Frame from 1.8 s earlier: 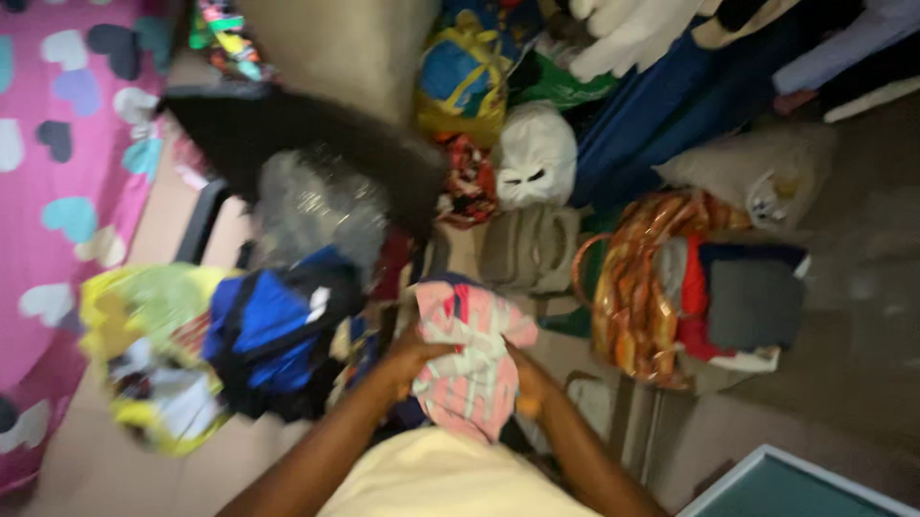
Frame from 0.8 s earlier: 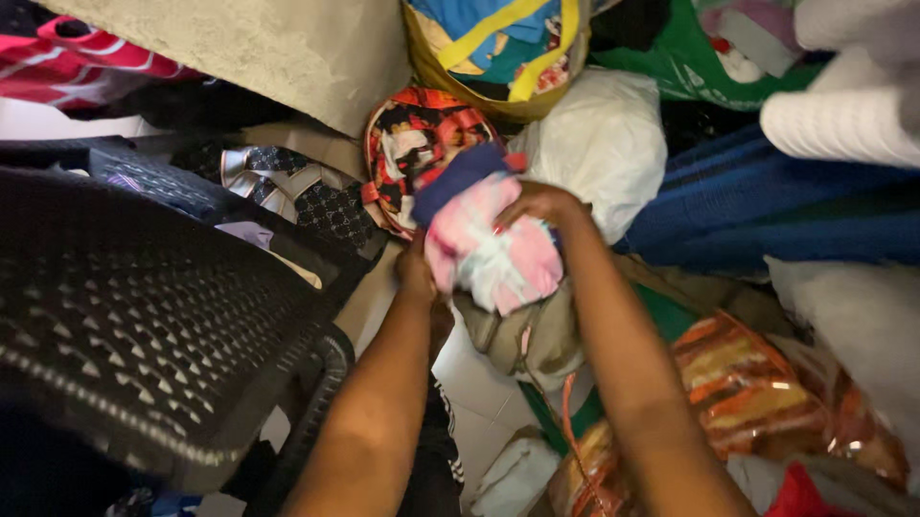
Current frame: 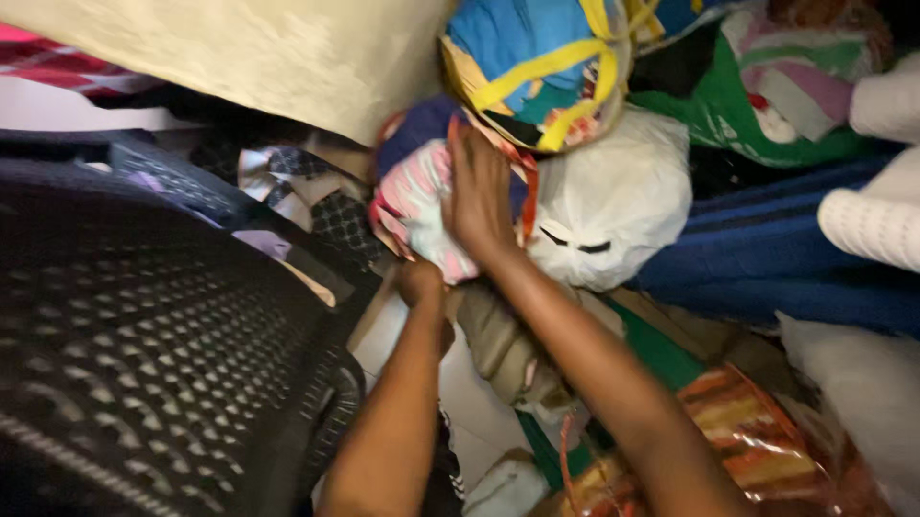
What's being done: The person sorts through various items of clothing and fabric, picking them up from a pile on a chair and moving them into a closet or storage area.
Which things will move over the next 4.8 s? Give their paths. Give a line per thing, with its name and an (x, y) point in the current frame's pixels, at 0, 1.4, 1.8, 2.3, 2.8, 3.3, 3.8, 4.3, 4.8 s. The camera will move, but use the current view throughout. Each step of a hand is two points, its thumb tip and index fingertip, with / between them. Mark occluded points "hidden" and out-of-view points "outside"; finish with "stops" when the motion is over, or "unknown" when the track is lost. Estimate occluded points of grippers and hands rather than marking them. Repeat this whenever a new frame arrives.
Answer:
pink, white and navy folded clothes: (428, 198) (481, 211) stops
black and blue garment: (26, 467) (26, 467) (26, 467) (56, 458) (126, 424) (125, 418) (89, 428) (109, 394) (114, 399)
left hand: (427, 255)/(427, 265) (473, 399)/(475, 384) outside outside/(48, 502) (27, 502)/(50, 490) (61, 502)/(61, 483) outside (29, 488)/(49, 473) (31, 490)/(35, 476)
right hand: (447, 194)/(464, 124) (498, 370)/(504, 336) outside/(225, 473) outside (87, 455)/(7, 436) outside (50, 516)/outside (12, 468)/(27, 399) outside

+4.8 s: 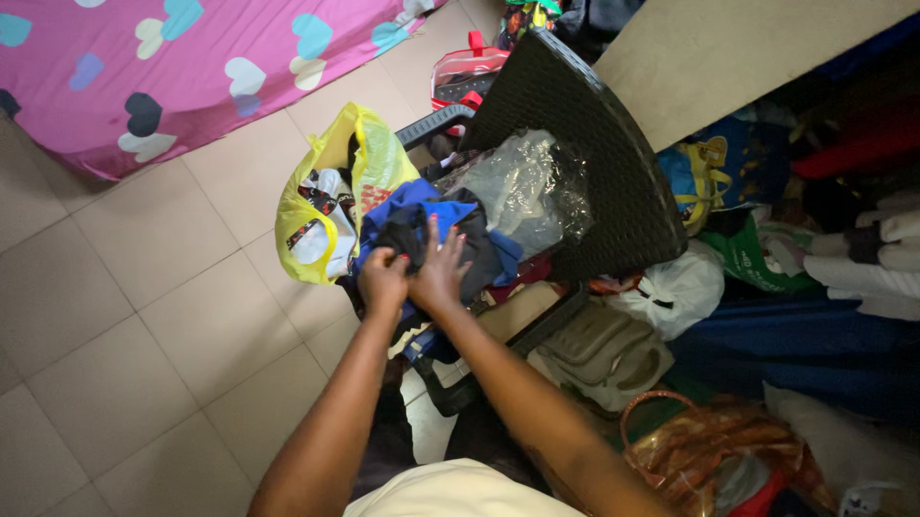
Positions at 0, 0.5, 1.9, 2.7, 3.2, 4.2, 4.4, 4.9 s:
black and blue garment: (443, 244) (460, 224) (585, 388) (642, 290) (651, 238) (660, 237) (647, 221) (667, 229)
left hand: (403, 260)/(396, 258) (398, 253)/(394, 246) (536, 378)/(541, 383) (618, 279)/(611, 283) (634, 216)/(619, 198) (649, 287)/(658, 246) (646, 261)/(652, 222) (683, 272)/(674, 232)
right hand: (400, 273)/(435, 218) (467, 234)/(477, 217) (632, 409)/(629, 402) (659, 304)/(647, 300) (652, 255)/(656, 255) (704, 219)/(698, 223) (706, 217)/(706, 216) (685, 240)/(693, 238)

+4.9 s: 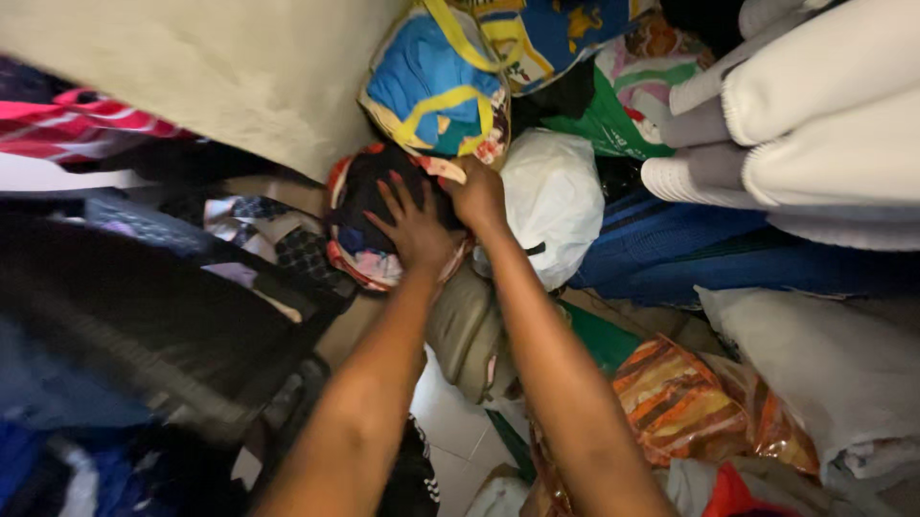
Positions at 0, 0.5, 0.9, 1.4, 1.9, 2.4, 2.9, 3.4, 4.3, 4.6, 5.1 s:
black and blue garment: (385, 201) (377, 178) stops
royal blue and dark grey folded clothes: (22, 460) (22, 460) (22, 460) (11, 465) (20, 436) (45, 464) outside (24, 454) outside outside outside
left hand: (466, 228)/(423, 177) (381, 513)/(377, 477) outside outside outside outside outside outside outside outside outside
right hand: (441, 184)/(453, 170) (391, 406)/(402, 373) (96, 472)/(98, 462) (3, 458)/(46, 438) outside outside outside outside/(54, 462) outside outside outside

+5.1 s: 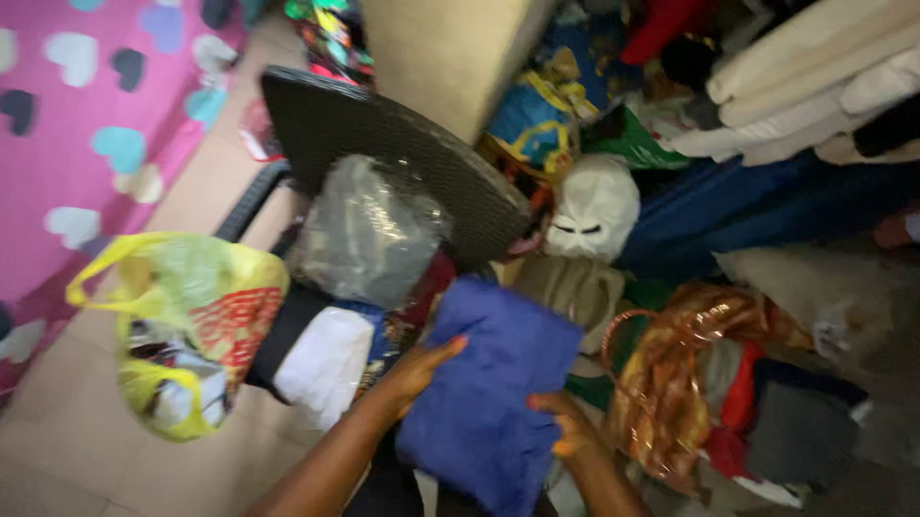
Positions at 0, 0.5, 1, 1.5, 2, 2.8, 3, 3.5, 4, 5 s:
royal blue and dark grey folded clothes: (489, 391) (632, 259) (645, 257) (534, 165) (564, 100) (572, 108) (565, 113) (535, 128) (527, 132) (542, 128)
left hand: (458, 344)/(471, 356) (572, 218)/(561, 230) (561, 158)/(523, 131) (565, 217)/(551, 203) (567, 209)/(561, 213) (584, 196)/(570, 188) (584, 187)/(572, 182) (557, 205)/(544, 204) (570, 133)/(558, 95) (585, 141)/(572, 113)
right hand: (521, 419)/(520, 373) (657, 264)/(653, 256) (691, 246)/(681, 243) (586, 171)/(575, 173) (560, 112)/(568, 113) (584, 121)/(576, 135) (575, 143)/(585, 156) (558, 142)/(569, 140) (543, 177)/(546, 174) (589, 138)/(593, 137)

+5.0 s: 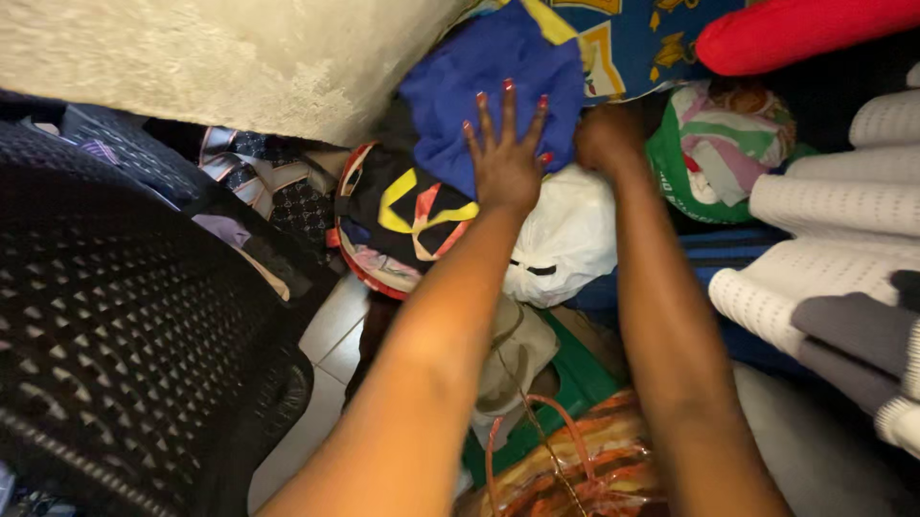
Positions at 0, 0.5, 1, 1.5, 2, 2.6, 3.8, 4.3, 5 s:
royal blue and dark grey folded clothes: (489, 101) (486, 87) (514, 97) (527, 91) (518, 72) (486, 122) stops
left hand: (550, 157)/(546, 97) (543, 138)/(536, 102) (528, 240)/(520, 203) (448, 129)/(444, 130) (447, 135)/(447, 142) (473, 392)/(459, 353) outside outside outside
right hand: (576, 129)/(584, 127) (560, 122)/(577, 123) (465, 155)/(460, 102) (484, 90)/(487, 45) (457, 111)/(458, 48) (449, 282)/(480, 249) outside unknown

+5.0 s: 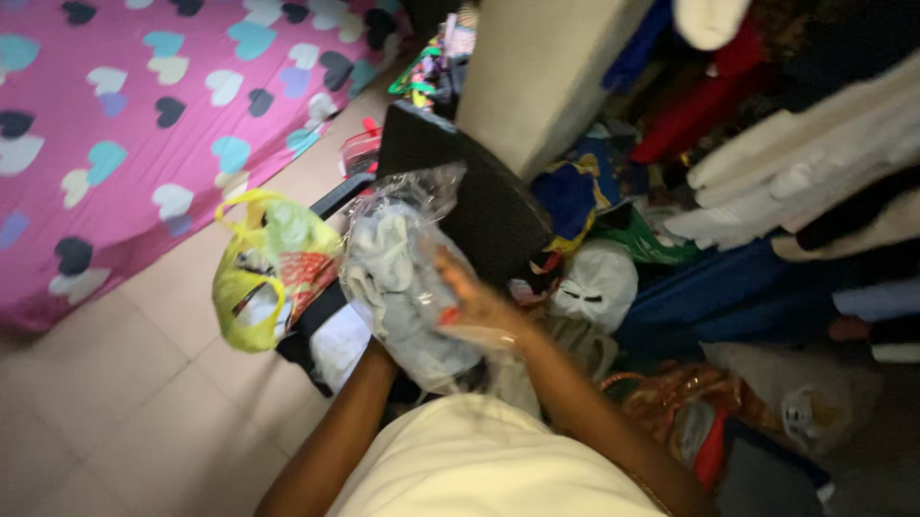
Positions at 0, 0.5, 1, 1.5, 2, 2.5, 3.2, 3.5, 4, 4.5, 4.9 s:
clear plastic bag of grey clothing: (410, 287) (490, 327) (625, 260) (571, 177) (559, 177) stops
yellow plastic bag of clothes: (273, 270) (273, 270) (273, 270) (273, 270) (273, 270) (273, 270) (273, 270) (290, 276) (304, 283) (367, 323) (364, 337)
left hand: (400, 272)/(419, 257) (473, 329)/(481, 327) (590, 259)/(568, 257) (568, 291)/(566, 293) (525, 327)/(524, 332) (404, 349)/(413, 346) (310, 339)/(289, 339) (302, 312)/(278, 303) (218, 294)/(215, 301) (291, 291)/(286, 285) (279, 328)/(265, 323)
right hand: (445, 321)/(435, 250) (469, 370)/(503, 297) (637, 263)/(649, 252) (537, 193)/(556, 179) (546, 296)/(540, 298) (423, 347)/(422, 343) (363, 326)/(358, 333) (297, 267)/(302, 255) (342, 231)/(343, 233) (306, 324)/(311, 310) (315, 320)/(322, 319)

